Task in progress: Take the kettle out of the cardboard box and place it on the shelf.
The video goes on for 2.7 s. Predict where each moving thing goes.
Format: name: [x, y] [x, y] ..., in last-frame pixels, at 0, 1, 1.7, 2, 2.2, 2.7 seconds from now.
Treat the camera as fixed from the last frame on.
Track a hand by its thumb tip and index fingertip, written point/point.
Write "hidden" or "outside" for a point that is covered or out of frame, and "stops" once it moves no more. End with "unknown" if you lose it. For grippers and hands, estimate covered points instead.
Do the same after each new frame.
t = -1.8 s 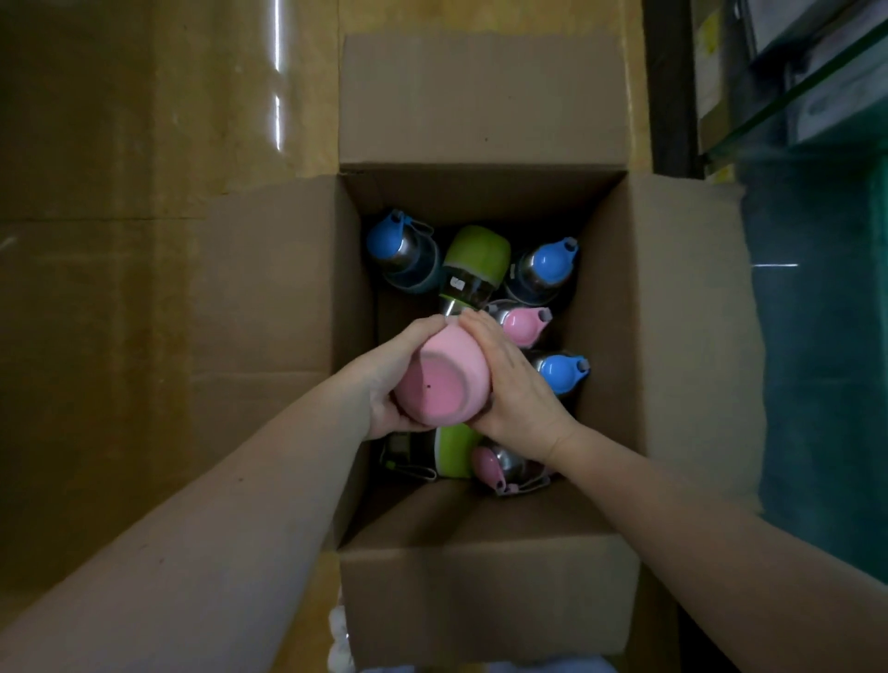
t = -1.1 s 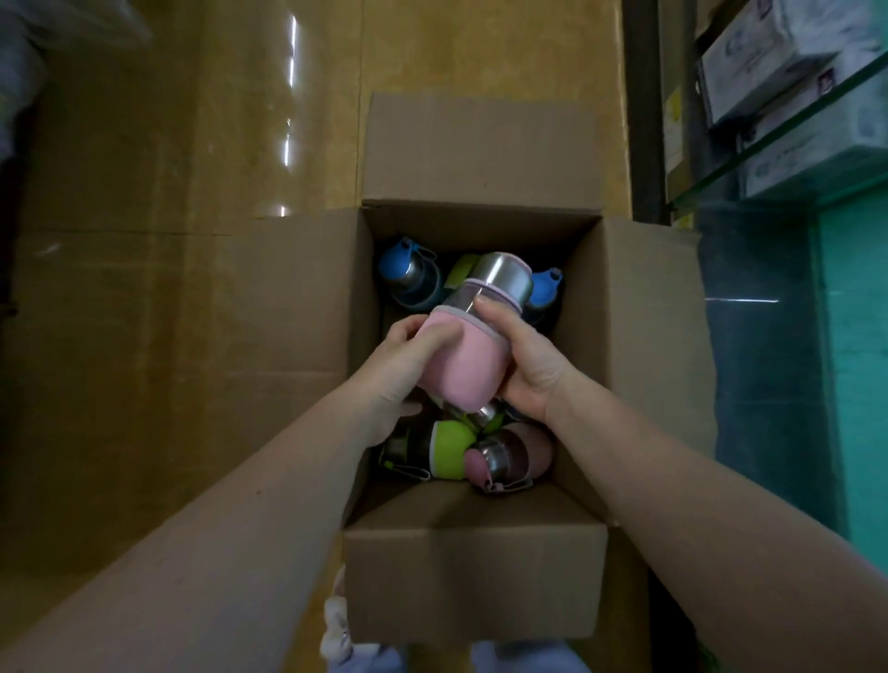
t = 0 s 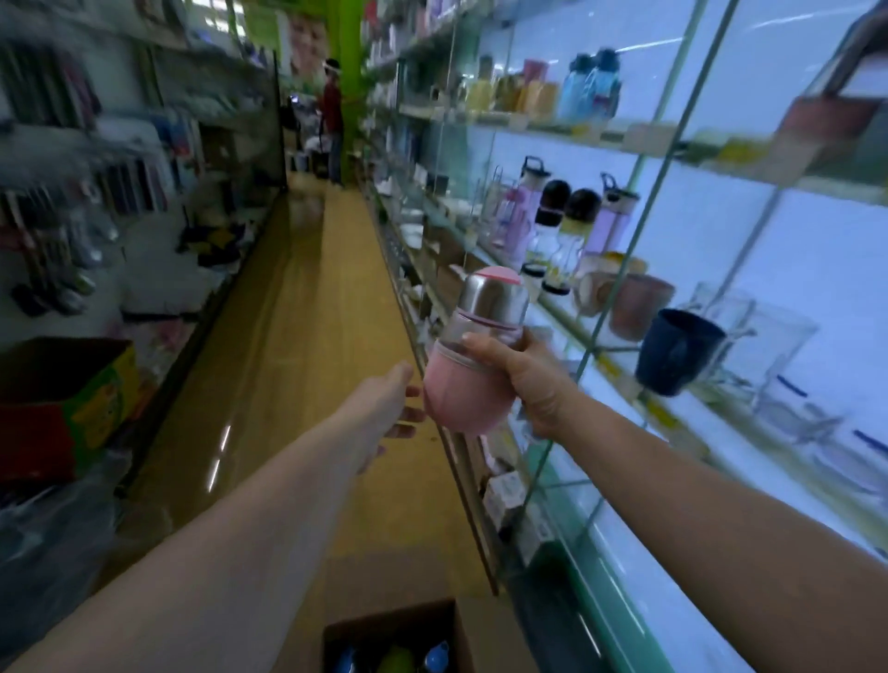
pink-sleeved glass bottle with steel lid: [477, 352] outside hidden hidden hidden hidden
left hand: [411, 361]/[429, 397] outside unknown
right hand: [452, 342]/[459, 326] outside unknown

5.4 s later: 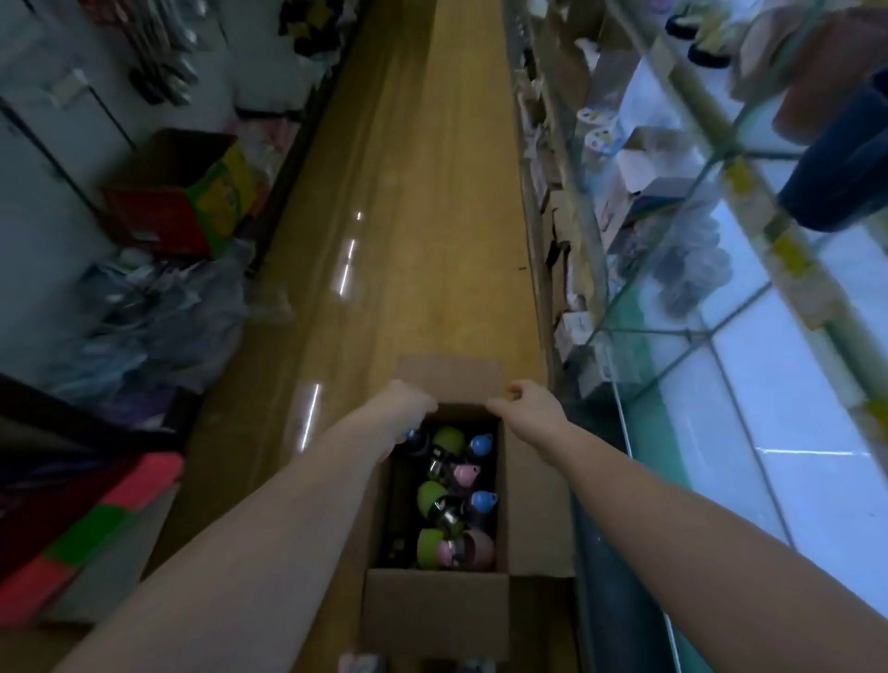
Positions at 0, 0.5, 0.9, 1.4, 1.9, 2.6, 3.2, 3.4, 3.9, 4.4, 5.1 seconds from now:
pink-sleeved glass bottle with grey strap: [466, 551] [466, 551] [466, 551] [466, 551] [455, 555] [461, 533] [463, 414] [465, 379] [466, 229] outside hidden
left hand: [431, 406]/[438, 407] [433, 438]/[436, 434] [443, 497]/[450, 494] [443, 528]/[447, 526] [435, 538]/[437, 535] [431, 525]/[432, 517] [463, 439]/[448, 410] [473, 413]/[451, 369] [488, 275]/[465, 221] [579, 23]/outside unknown
right hand: [488, 395]/[509, 384] [474, 461]/[489, 457] [468, 520]/[474, 519] [466, 554]/[461, 532] [467, 567]/[449, 532] [452, 545]/[463, 514] [450, 420]/[470, 393] [451, 378]/[469, 355] [450, 248]/[464, 208] outside unknown

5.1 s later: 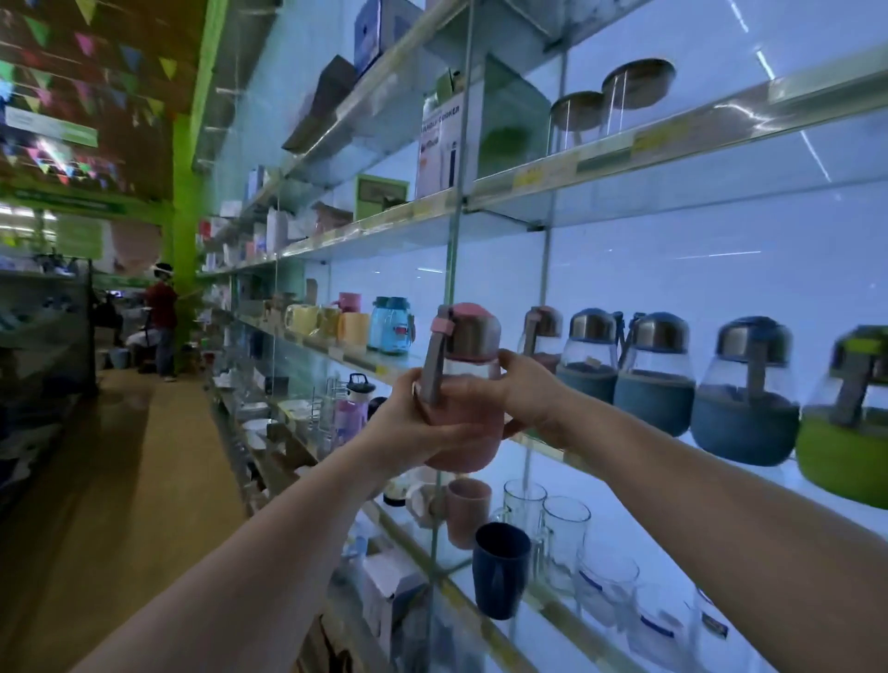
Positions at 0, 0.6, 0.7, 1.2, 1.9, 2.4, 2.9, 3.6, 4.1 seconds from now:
pink-sleeved glass bottle with grey strap: [462, 389] [511, 336] [510, 339] [510, 353] [507, 353] [507, 353] [507, 354] hidden hidden
left hand: [499, 440]/[445, 381] [467, 383]/[465, 350] [469, 380]/[468, 350] [485, 375]/[484, 349] [489, 384]/[483, 359] [488, 390]/[477, 369] [422, 473]/[413, 442] outside outside
right hand: [437, 385]/[453, 371] [482, 322]/[516, 319] [479, 327]/[511, 325] [484, 343]/[517, 344] [483, 342]/[513, 343] [487, 349]/[514, 354] [439, 411]/[464, 397] outside outside

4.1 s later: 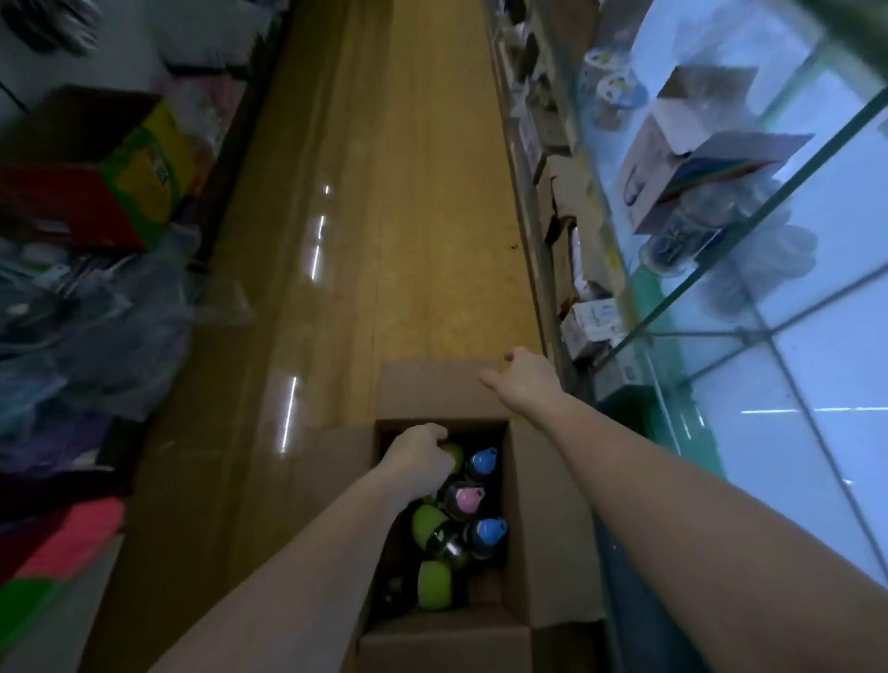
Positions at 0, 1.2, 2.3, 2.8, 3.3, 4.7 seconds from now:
pink-sleeved glass bottle with grey strap: [463, 501] [463, 501] [443, 495] [447, 484] [453, 426] hidden
left hand: [444, 453]/[444, 426] [442, 545]/[441, 534] [439, 525]/[435, 506] [451, 518]/[425, 488] [472, 472]/[424, 419] unknown
right hand: [479, 365]/[506, 352] [468, 521]/[487, 509] [442, 518]/[453, 475] [431, 491]/[441, 468] [433, 426]/[442, 402] unknown

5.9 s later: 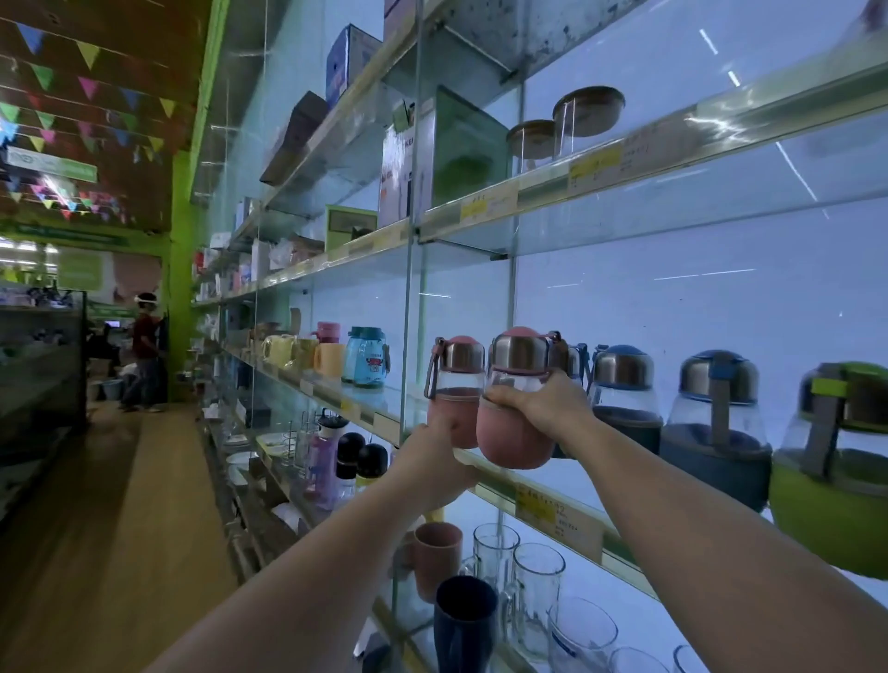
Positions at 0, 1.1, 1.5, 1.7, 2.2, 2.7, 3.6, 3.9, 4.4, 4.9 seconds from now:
left hand: [478, 469]/[455, 413] [475, 477]/[459, 426] [453, 513]/[433, 451] [402, 567]/[382, 504] outside outside outside outside outside outside
right hand: [486, 385]/[520, 378] [495, 401]/[525, 404] [469, 404]/[501, 385] [405, 445]/[432, 441] outside outside outside outside outside outside

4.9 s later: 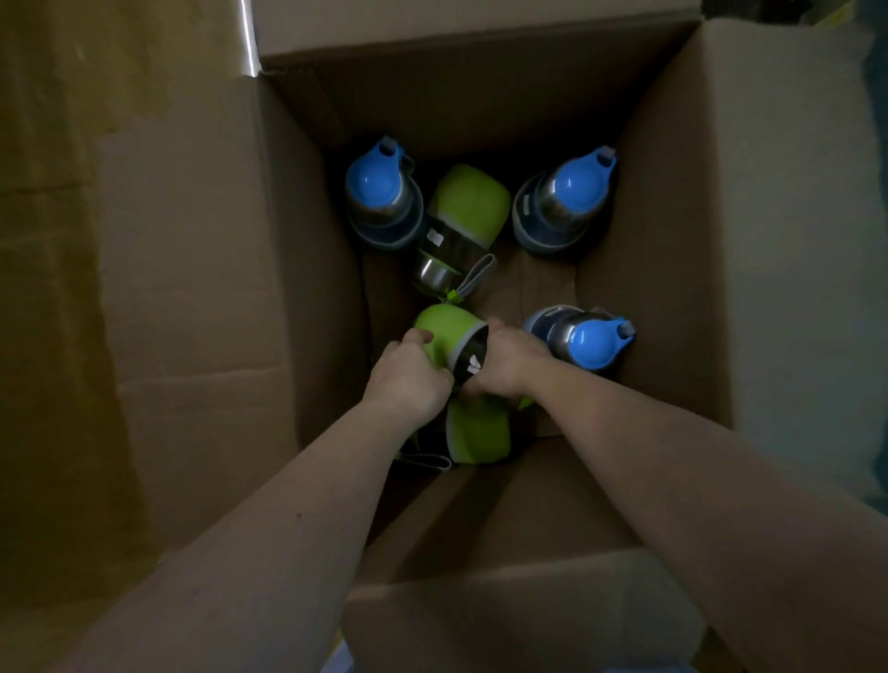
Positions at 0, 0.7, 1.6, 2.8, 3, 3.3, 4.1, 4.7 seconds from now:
green-sleeved glass bottle with steel lid: [466, 350] [558, 265] hidden hidden hidden hidden hidden hidden
left hand: [444, 365]/[426, 323] [527, 389]/[488, 74] unknown
right hand: [459, 391]/[483, 326] [565, 391]/[497, 143] unknown

